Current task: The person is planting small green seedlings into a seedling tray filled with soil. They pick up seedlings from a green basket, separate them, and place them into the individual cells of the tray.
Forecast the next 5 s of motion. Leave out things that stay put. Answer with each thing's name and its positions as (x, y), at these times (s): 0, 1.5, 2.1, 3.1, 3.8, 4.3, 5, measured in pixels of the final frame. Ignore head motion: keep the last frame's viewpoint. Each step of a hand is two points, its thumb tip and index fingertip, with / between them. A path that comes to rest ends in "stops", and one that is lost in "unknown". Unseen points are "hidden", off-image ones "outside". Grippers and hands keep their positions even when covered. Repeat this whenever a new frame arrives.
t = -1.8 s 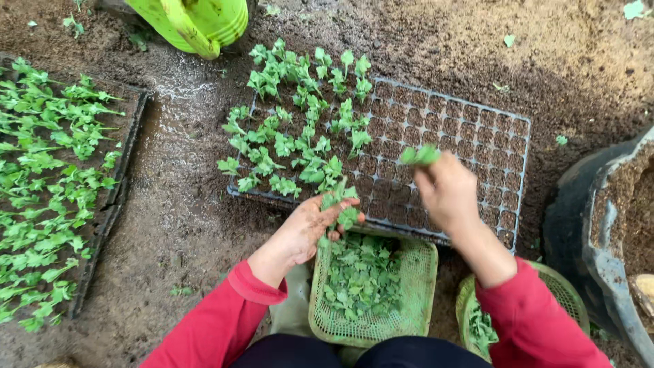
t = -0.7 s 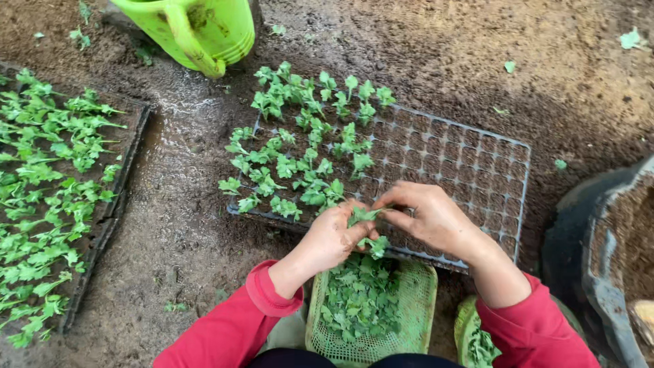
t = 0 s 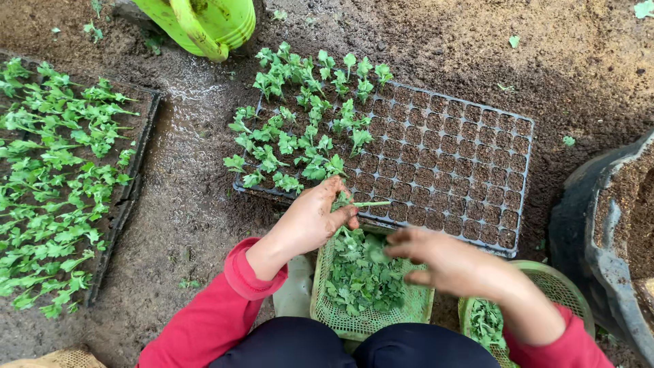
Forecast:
small bunch of green seedlings: (345, 213) (354, 202) (346, 178) (328, 187) (328, 192) (337, 186) (349, 196)
green seedling: (356, 203) (383, 96) stops
green seedling: hidden (375, 163) (357, 177) (356, 137) (376, 104) (378, 115) (378, 115)
left hand: (357, 207)/(350, 203) (368, 192)/(365, 163) (354, 175)/(345, 179) (332, 165)/(339, 163) (330, 174)/(333, 161) (344, 172)/(345, 152) (356, 186)/(372, 178)
right hand: (404, 272)/(385, 253) (370, 171)/(360, 167) (374, 255)/(369, 244) (364, 155)/(361, 150) (381, 123)/(382, 121) (348, 203)/(349, 199) (375, 220)/(380, 217)

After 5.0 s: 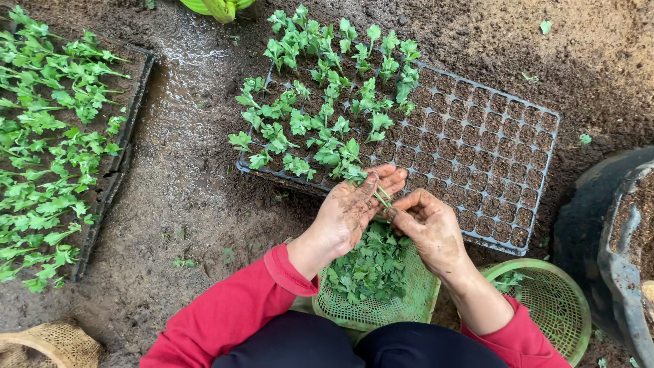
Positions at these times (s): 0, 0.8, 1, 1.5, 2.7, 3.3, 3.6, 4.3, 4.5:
large bunch of green seedlings: hidden hidden hidden hidden hidden (490, 305) (490, 305) (503, 294) (503, 305)
green seedling: (378, 194) (411, 155) (413, 116) (399, 126) (399, 126) hidden hidden hidden hidden
left hand: (377, 177)/(394, 169) (349, 164)/(366, 154) (354, 168)/(370, 159) (362, 176)/(372, 161) (376, 265)/(378, 238) (388, 290)/(400, 254) (452, 299)/(447, 270) (517, 299)/(507, 280) (511, 289)/(497, 272)
right hand: (392, 213)/(396, 209) (411, 171)/(414, 168) (406, 130)/(409, 126) (388, 164)/(387, 160) (390, 151)/(390, 148) (544, 281)/(543, 271) (524, 324)/(535, 325) (522, 278)/(524, 287) (501, 278)/(521, 282)

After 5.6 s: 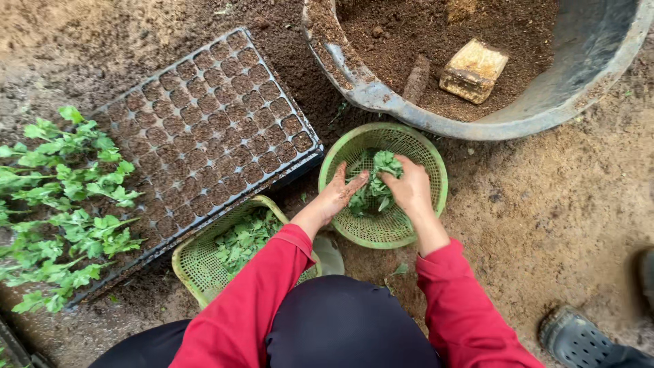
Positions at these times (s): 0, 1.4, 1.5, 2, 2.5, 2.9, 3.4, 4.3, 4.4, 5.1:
large bunch of green seedlings: (375, 182) (186, 137) (139, 160) (135, 249) (60, 304) (78, 300) (65, 310) (85, 290) (74, 293) (98, 289)
left hand: (356, 181)/(345, 166) (156, 111)/(161, 104) (115, 134)/(125, 119) (141, 234)/(155, 231) (62, 287)/(80, 275) (77, 298)/(93, 275) (62, 306)/(79, 289) (83, 291)/(97, 277) (77, 292)/(90, 277) (103, 274)/(118, 263)
right hand: (377, 178)/(386, 163) (218, 171)/(209, 156) (180, 180)/(173, 168) (137, 239)/(131, 232) (141, 262)/(140, 258) (116, 289)/(109, 283) (152, 262)/(148, 253) (135, 220)/(129, 211) (116, 242)/(109, 230) (130, 281)/(133, 274)

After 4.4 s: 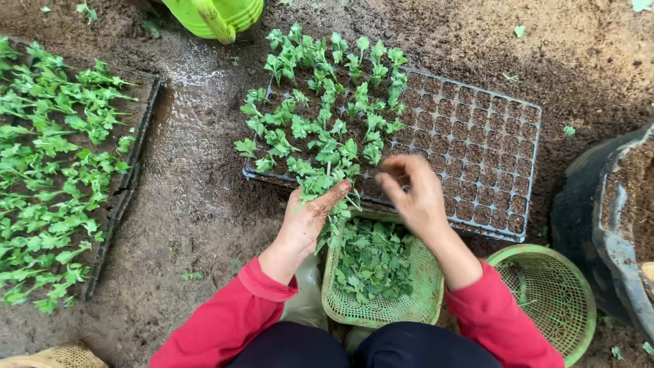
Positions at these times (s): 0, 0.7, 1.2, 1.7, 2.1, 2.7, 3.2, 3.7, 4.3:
large bunch of green seedlings: (325, 186) (339, 198) (334, 191) (349, 184) (386, 203) (383, 172) (390, 172) (385, 170) (384, 167)
green seedling: hidden hidden hidden hidden (424, 197) (429, 157) (432, 161) (411, 174) (428, 60)
left hand: (351, 194)/(339, 184) (376, 199)/(361, 192) (360, 169)/(328, 174) (352, 155)/(362, 166) (420, 195)/(409, 183) (397, 159)/(396, 152) (412, 154)/(411, 155) (403, 165)/(372, 168) (421, 154)/(391, 165)
right hand: (383, 180)/(386, 167) (363, 214)/(365, 210) (371, 190)/(380, 189) (400, 191)/(400, 193) (429, 177)/(422, 169) (450, 155)/(444, 138) (433, 173)/(429, 178) (432, 190)/(429, 173) (423, 75)/(423, 72)

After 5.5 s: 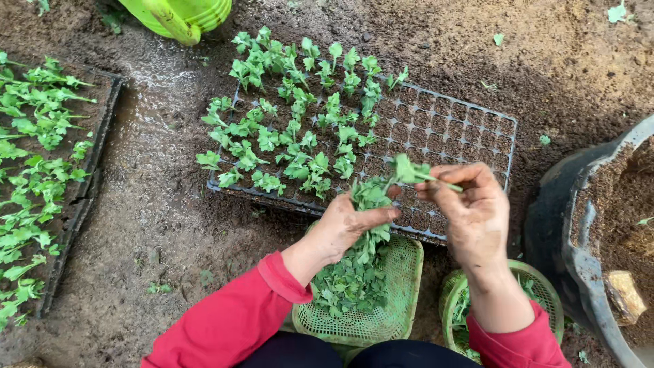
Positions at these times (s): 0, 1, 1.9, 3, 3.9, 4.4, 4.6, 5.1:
large bunch of green seedlings: (370, 206) (339, 178) (355, 185) (354, 201) (327, 171) (333, 166) (337, 173) (341, 193)
green seedling: (414, 172) (381, 158) (387, 93) stops
green seedling: hidden hidden hidden hidden hidden hidden (359, 171) (396, 156)
left hand: (414, 215)/(397, 188) (373, 166)/(360, 151) (378, 210)/(364, 160) (372, 221)/(367, 202) (349, 151)/(346, 163) (372, 156)/(347, 152) (355, 162)/(355, 146) (366, 175)/(362, 169)
right hand: (436, 187)/(442, 184) (399, 177)/(395, 173) (375, 164)/(369, 161) (403, 229)/(397, 207) (386, 126)/(389, 123) (352, 187)/(354, 180) (366, 179)/(365, 175) (398, 169)/(391, 170)

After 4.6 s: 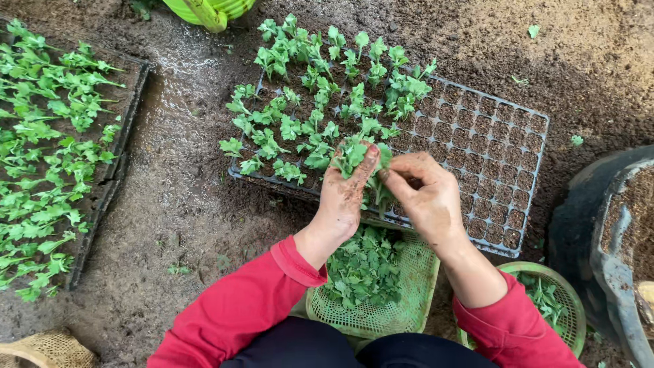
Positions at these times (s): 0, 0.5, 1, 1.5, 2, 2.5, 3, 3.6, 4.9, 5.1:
large bunch of green seedlings: (358, 166) (361, 185) (343, 175) (344, 173) (344, 172) (333, 161) (359, 183) (358, 181) (359, 187) (370, 192)
green seedling: (381, 164) (421, 150) (367, 171) (439, 117) (401, 117) stops
green seedling: hidden hidden hidden hidden hidden hidden hidden (394, 169) (400, 153) (400, 153)
left hand: (377, 155)/(376, 138) (387, 168)/(382, 162) (367, 151)/(360, 160) (371, 153)/(357, 154) (361, 139)/(334, 150) (323, 130)/(331, 120) (397, 188)/(383, 193) (388, 172)/(374, 170) (390, 193)/(387, 177) (407, 204)/(391, 195)
right hand: (387, 173)/(386, 169) (421, 164)/(413, 164) (380, 260)/(379, 246) (429, 147)/(428, 144) (399, 141)/(405, 135) (379, 203)/(375, 199) (386, 216)/(386, 214) (400, 193)/(397, 188) (403, 202)/(398, 191) (403, 214)/(399, 207)

